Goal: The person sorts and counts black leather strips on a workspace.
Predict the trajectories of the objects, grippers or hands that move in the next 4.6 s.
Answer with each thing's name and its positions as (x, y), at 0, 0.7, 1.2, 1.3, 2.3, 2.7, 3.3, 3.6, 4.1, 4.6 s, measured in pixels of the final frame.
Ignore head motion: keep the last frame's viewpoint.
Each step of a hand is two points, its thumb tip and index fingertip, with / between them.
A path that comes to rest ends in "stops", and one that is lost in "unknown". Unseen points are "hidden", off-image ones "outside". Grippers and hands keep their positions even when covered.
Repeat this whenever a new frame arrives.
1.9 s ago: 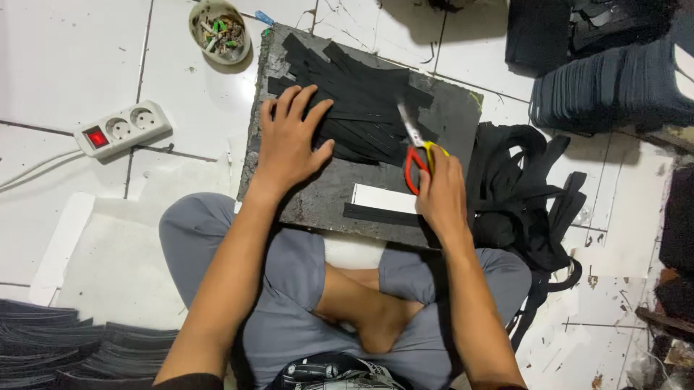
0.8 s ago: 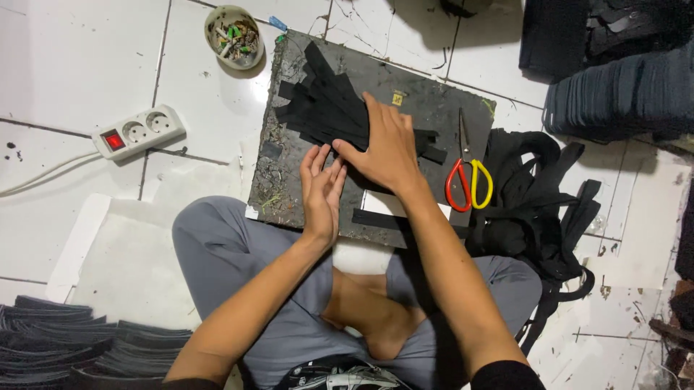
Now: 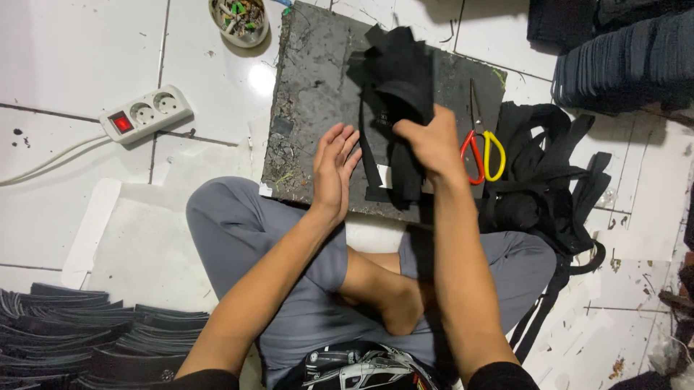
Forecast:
bundle of black leather strips: (398, 103) (327, 121) (323, 121) (325, 120) (323, 116) (317, 111) (318, 111) (319, 111) (322, 116) (325, 120)
black leather strip: hidden hidden hidden (346, 114) (405, 81) stops
black leather strip: hidden hidden hidden hidden (356, 97) (385, 95) (415, 89) stops
black leather strip: hidden hidden hidden hidden hidden hidden (415, 90) (435, 90) hidden hidden
left hand: (338, 141)/(342, 124) (348, 129)/(350, 121) (336, 126)/(336, 117) (339, 128)/(338, 113) (327, 134)/(338, 107) (325, 125)/(330, 99) (327, 126)/(333, 100) (326, 125)/(333, 100) (327, 127)/(332, 105) (329, 132)/(331, 103)
right hand: (398, 128)/(401, 119) (331, 159)/(353, 111) (370, 132)/(368, 119) (356, 130)/(353, 121) (347, 137)/(350, 133) (382, 123)/(386, 119) (431, 99)/(432, 88) (439, 113)/(445, 91) (351, 133)/(353, 125) (349, 119)/(350, 120)

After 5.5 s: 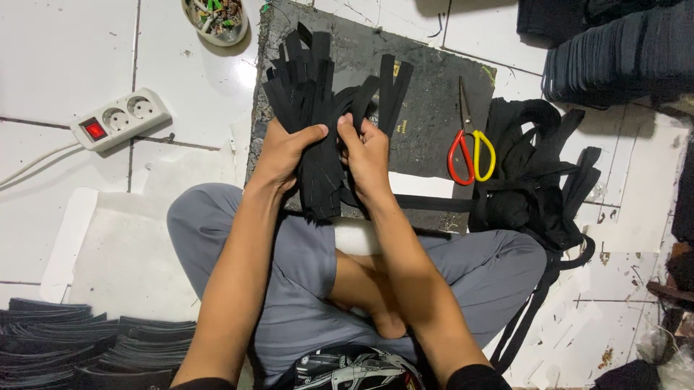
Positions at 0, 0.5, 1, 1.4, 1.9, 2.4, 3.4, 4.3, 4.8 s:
black leather strip: (361, 108) (369, 115) (409, 112) (406, 82) (404, 89) (404, 89) (404, 89) hidden hidden
black leather strip: hidden hidden hidden hidden (350, 103) (354, 120) (361, 88) (417, 70) (416, 69)
right hand: (344, 121)/(339, 129) (348, 113)/(342, 117) (395, 105)/(385, 103) (381, 112)/(411, 89) (341, 111)/(344, 120) (336, 126)/(338, 121) (345, 87)/(344, 89) (387, 101)/(421, 71) (339, 116)/(343, 117)

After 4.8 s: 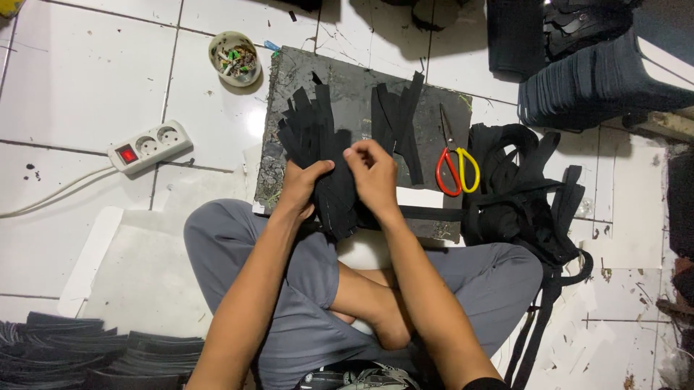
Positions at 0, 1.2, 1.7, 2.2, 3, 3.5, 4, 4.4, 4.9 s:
black leather strip: (345, 157) (407, 127) hidden hidden hidden hidden hidden hidden hidden
black leather strip: hidden hidden (335, 142) (354, 147) (421, 118) (440, 125) (418, 135) hidden hidden
right hand: (346, 154)/(349, 155) (422, 113)/(436, 103) (342, 166)/(345, 163) (364, 161)/(370, 156) (421, 136)/(430, 122) (447, 123)/(444, 121) (423, 146)/(425, 146) (419, 135)/(441, 121) (354, 152)/(357, 151)

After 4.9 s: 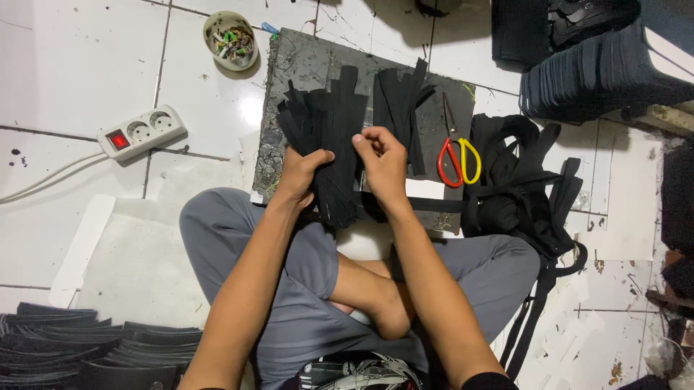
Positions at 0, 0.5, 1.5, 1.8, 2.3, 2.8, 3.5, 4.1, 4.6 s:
black leather strip: (354, 130) (369, 132) (427, 107) (436, 113) stops
black leather strip: hidden hidden hidden hidden (359, 123) (377, 123) hidden hidden hidden
black leather strip: hidden hidden hidden hidden hidden hidden (363, 141) (417, 129) hidden
left hand: (331, 156)/(330, 132) (334, 159)/(335, 134) (329, 155)/(327, 134) (331, 158)/(331, 138) (339, 170)/(349, 151) (332, 156)/(335, 138) (333, 152)/(333, 136) (330, 152)/(331, 140) (338, 155)/(336, 134)
right hand: (356, 141)/(358, 140) (371, 125)/(364, 124) (423, 116)/(434, 107) (387, 134)/(389, 132) (366, 124)/(359, 118) (371, 137)/(389, 105) (369, 136)/(369, 137) (410, 134)/(424, 122) (354, 142)/(355, 142)

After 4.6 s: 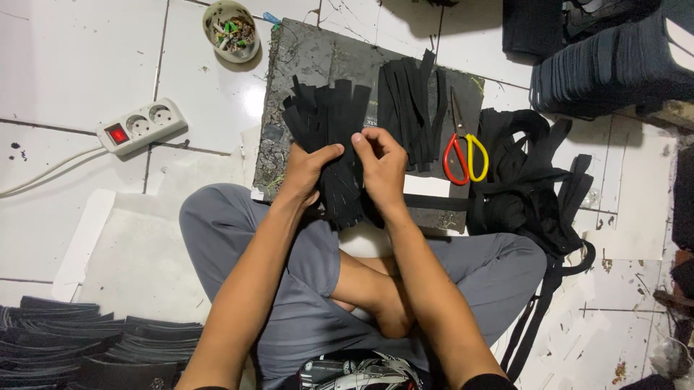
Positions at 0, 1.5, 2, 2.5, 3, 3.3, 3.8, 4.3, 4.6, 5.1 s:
black leather strip: (357, 130) (418, 114) hidden hidden hidden hidden hidden hidden hidden hidden
black leather strip: hidden hidden (345, 139) (349, 140) (349, 141) (349, 141) (372, 137) (416, 135) (416, 135) hidden
black leather strip: hidden hidden hidden hidden hidden hidden hidden hidden (346, 133) (384, 139)
right hand: (356, 137)/(357, 137) (422, 122)/(431, 111) (350, 141)/(351, 142) (354, 142)/(352, 141) (354, 144)/(351, 142) (354, 145)/(350, 142) (380, 138)/(375, 135) (436, 111)/(447, 100) (347, 140)/(354, 134) (395, 142)/(398, 137)

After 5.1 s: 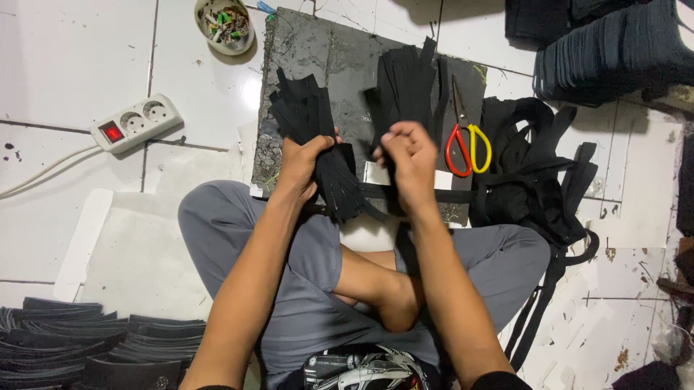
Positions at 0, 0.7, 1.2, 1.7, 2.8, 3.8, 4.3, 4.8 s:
black leather strip: hidden hidden hidden (348, 129) (348, 135) (349, 138) (377, 150) hidden
right hand: (393, 135)/(396, 130) (401, 127)/(411, 114) (419, 109)/(438, 93) (354, 135)/(357, 132) (350, 140)/(348, 140) (348, 138)/(349, 135) (390, 131)/(393, 127) (388, 126)/(395, 116)

